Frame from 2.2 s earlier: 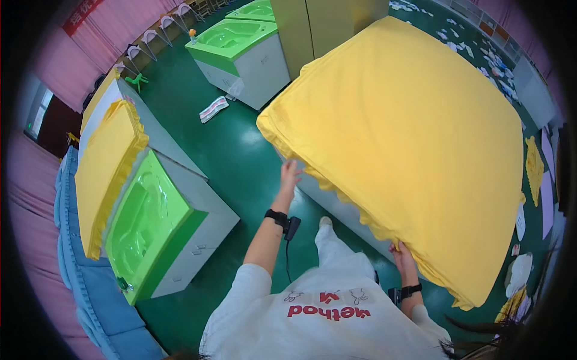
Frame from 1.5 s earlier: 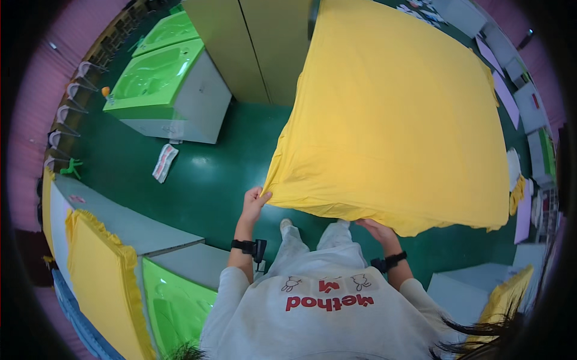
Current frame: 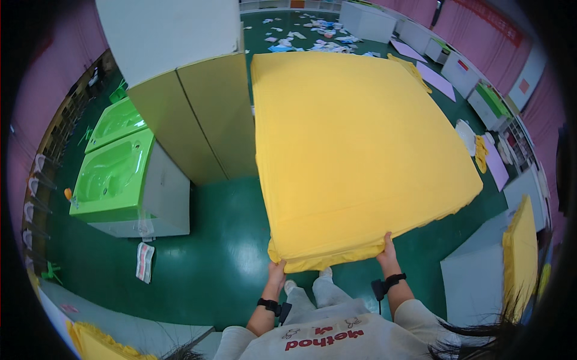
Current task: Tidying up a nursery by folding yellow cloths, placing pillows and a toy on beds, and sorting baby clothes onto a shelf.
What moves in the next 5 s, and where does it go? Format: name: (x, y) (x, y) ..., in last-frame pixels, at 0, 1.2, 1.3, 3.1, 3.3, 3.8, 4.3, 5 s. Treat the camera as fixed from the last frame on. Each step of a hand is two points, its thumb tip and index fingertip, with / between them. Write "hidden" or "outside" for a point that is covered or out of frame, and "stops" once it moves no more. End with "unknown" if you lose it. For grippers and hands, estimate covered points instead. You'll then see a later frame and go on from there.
yellow ruffled cloth cover: (352, 153) (395, 91) stops
gray plush monkey: hidden hidden hidden (379, 158) (379, 158) (379, 158) (401, 143) (470, 147)
left hand: (284, 258)/(283, 251) (342, 242)/(330, 234) (351, 243)/(341, 233) (416, 152)/(412, 152) (409, 155)/(405, 156) (393, 165)/(385, 160) (405, 143)/(400, 144) (482, 145)/(476, 146)
right hand: (386, 232)/(382, 229) (449, 267)/(447, 266) (451, 262)/(449, 261) (450, 142)/(448, 143) (445, 141)/(444, 142) (431, 148)/(430, 149) (433, 135)/(431, 135) (477, 140)/(468, 139)

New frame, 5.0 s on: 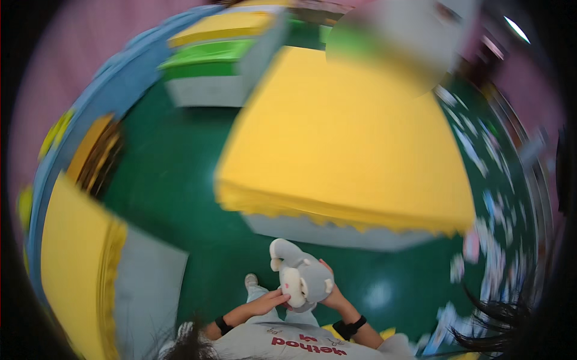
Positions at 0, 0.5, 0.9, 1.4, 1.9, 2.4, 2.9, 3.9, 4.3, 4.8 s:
gray plush monkey: (302, 277) (166, 233) (144, 185) (133, 134) (140, 90) (117, 80) (130, 59) (142, 43) (152, 35) (156, 29)
left hand: (289, 296)/(296, 295) (140, 239)/(126, 224) (127, 191)/(126, 187) (115, 144)/(118, 144) (134, 94)/(135, 90) (117, 83)/(115, 86) (127, 61)/(127, 63) (140, 45)/(141, 44) (150, 37)/(150, 37) (154, 31)/(154, 32)
right hand: (305, 302)/(318, 264) (173, 219)/(178, 215) (148, 176)/(153, 176) (139, 131)/(138, 126) (146, 85)/(146, 82) (124, 73)/(122, 75) (135, 53)/(137, 57) (145, 39)/(148, 40) (155, 31)/(157, 32) (161, 25)/(162, 26)

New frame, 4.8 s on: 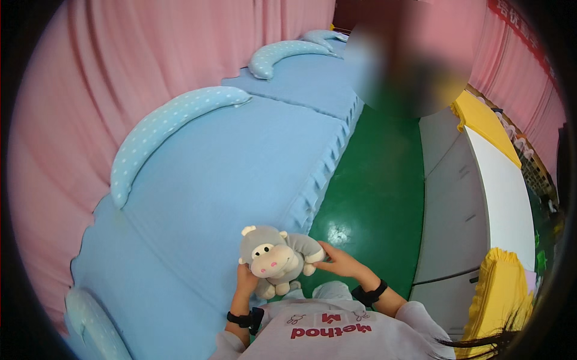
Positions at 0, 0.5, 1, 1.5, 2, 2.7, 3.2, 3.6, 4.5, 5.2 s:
gray plush monkey: (276, 260) (328, 145) (340, 99) (346, 55) (323, 45) (291, 59) stops
white rectangular pillow: (358, 47) (358, 47) (358, 47) (358, 47) (358, 47) (358, 47) (358, 47) (358, 47) (357, 51) (360, 59)
left hand: (265, 265)/(259, 254) (315, 151)/(308, 149) (332, 106)/(323, 104) (342, 56)/(336, 56) (318, 48)/(310, 47) (284, 65)/(279, 64) (277, 65)/(271, 64) (313, 55)/(310, 54) (363, 60)/(358, 63) (365, 56)/(362, 58)
right hand: (315, 266)/(315, 245) (391, 181)/(390, 176) (385, 126)/(379, 126) (410, 104)/(407, 105) (392, 75)/(389, 75) (366, 64)/(364, 65) (360, 63)/(358, 65) (368, 62)/(367, 63) (368, 53)/(366, 55) (354, 45)/(353, 48)

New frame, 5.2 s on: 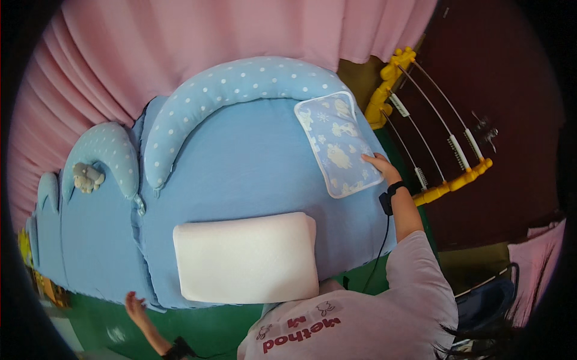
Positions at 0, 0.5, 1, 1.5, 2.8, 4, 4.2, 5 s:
white rectangular pillow: (246, 258) (246, 258) (246, 258) (246, 258) (244, 244) (109, 344) (97, 338) (60, 306)
small blue patterned baby pillow: (337, 144) (339, 84) (369, 136) (251, 108) (240, 96) stops
left hand: (134, 297)/(131, 291) (58, 306)/(61, 302) (47, 234)/(53, 234) (198, 149)/(194, 129) (181, 233)/(173, 223) outside outside unknown
right hand: (363, 156)/(366, 158) (417, 122)/(414, 99) (438, 130)/(427, 110) (284, 102)/(282, 92) (308, 205)/(307, 202) (107, 303)/(106, 292) (86, 303)/(85, 294) (62, 296)/(61, 286)

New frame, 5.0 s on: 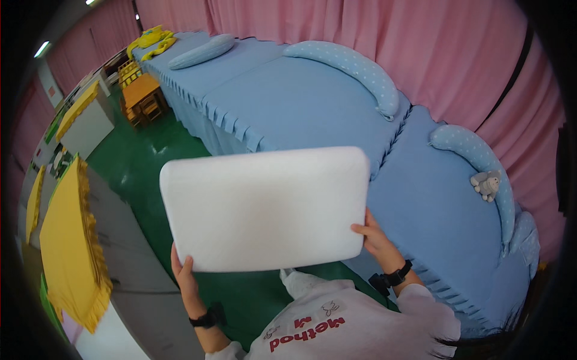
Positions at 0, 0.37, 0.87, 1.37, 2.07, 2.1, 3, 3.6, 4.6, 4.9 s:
white rectangular pillow: (266, 209) (271, 108) (273, 52) (309, 45) (328, 72) (330, 70) (334, 65) stops
blue polka-dot crescent pillow: (204, 52) (204, 52) (204, 52) (204, 52) (204, 52) (204, 52) (204, 52) (204, 52) (204, 52) (217, 51)
left hand: (189, 257)/(176, 241) (201, 133)/(196, 118) (221, 65)/(224, 55) (261, 48)/(266, 38) (292, 75)/(293, 64) (294, 75)/(295, 63) (235, 116)/(239, 113) (146, 122)/(147, 122) (157, 50)/(159, 50) (184, 39)/(186, 40)
right hand: (351, 225)/(352, 204) (340, 145)/(350, 134) (318, 76)/(336, 64) (339, 72)/(353, 60) (338, 96)/(352, 92) (338, 95)/(352, 91) (280, 123)/(286, 120) (201, 86)/(204, 88) (218, 43)/(225, 47) (198, 59)/(206, 67)

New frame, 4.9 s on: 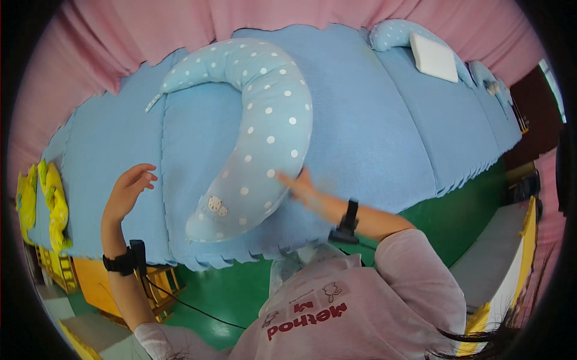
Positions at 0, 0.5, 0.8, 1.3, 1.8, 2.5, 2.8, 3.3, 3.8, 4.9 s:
blue polka-dot crescent pillow: (275, 112) (315, 101) (316, 94) (318, 92) (301, 102) (263, 24) (263, 24) (263, 24) (263, 24) hidden
left hand: (148, 175)/(153, 169) (169, 109)/(171, 105) (188, 137)/(173, 113) (201, 117)/(192, 105) (157, 116)/(153, 107) (192, 137)/(190, 133) (200, 198)/(199, 188) (161, 348)/(157, 341) outside outside
right hand: (276, 173)/(293, 165) (352, 159)/(339, 143) (425, 153)/(424, 142) (417, 186)/(423, 173) (462, 124)/(469, 111) (365, 136)/(362, 128) (334, 153)/(330, 148) (188, 209)/(186, 209) (105, 268)/(106, 268) outside

